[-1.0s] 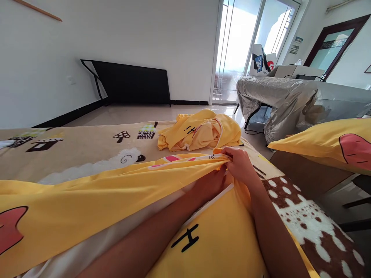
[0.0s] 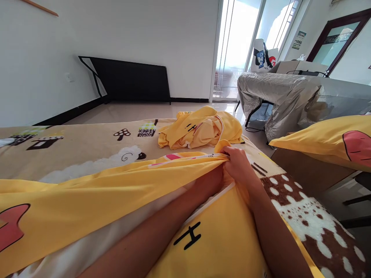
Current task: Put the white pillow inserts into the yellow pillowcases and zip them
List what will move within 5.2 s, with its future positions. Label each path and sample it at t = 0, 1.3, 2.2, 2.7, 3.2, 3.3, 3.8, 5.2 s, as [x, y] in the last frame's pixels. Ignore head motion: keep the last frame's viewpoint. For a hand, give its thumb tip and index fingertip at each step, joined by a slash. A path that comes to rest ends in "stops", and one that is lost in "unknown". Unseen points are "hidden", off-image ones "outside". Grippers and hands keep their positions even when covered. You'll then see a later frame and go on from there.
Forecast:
yellow rabbit-print pillowcase: [128, 193] [119, 195] [122, 195] [120, 195] [121, 197] [122, 198] [127, 195] [124, 196]
white pillow insert: [93, 246] [94, 247] [94, 246] [92, 250] [89, 254] [89, 255] [93, 250] [92, 251]
left hand: [224, 170]/[225, 158] [229, 178]/[233, 174] [221, 163]/[222, 160] unknown
right hand: [230, 163]/[219, 159] [229, 163]/[227, 166] [228, 164]/[222, 168] [226, 164]/[220, 168] [229, 163]/[220, 163] [229, 162]/[222, 163] [230, 161]/[223, 163] [230, 163]/[225, 166]

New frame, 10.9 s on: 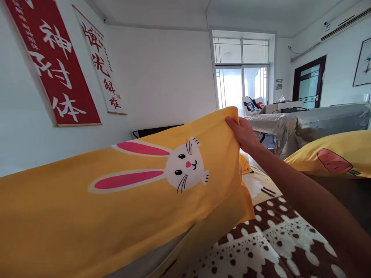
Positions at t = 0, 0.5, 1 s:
yellow rabbit-print pillowcase: [133, 208] [159, 214] [183, 209]
white pillow insert: [154, 261] [160, 274] [180, 262]
right hand: [226, 116]/[226, 124] [226, 118]/[226, 125] [236, 180]/[226, 171]

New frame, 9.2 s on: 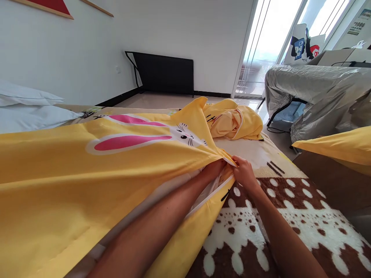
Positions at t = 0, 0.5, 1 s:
white pillow insert: [142, 210] [199, 194] [199, 196]
left hand: [229, 157]/[230, 158] [233, 162]/[233, 161] [226, 168]/[232, 169]

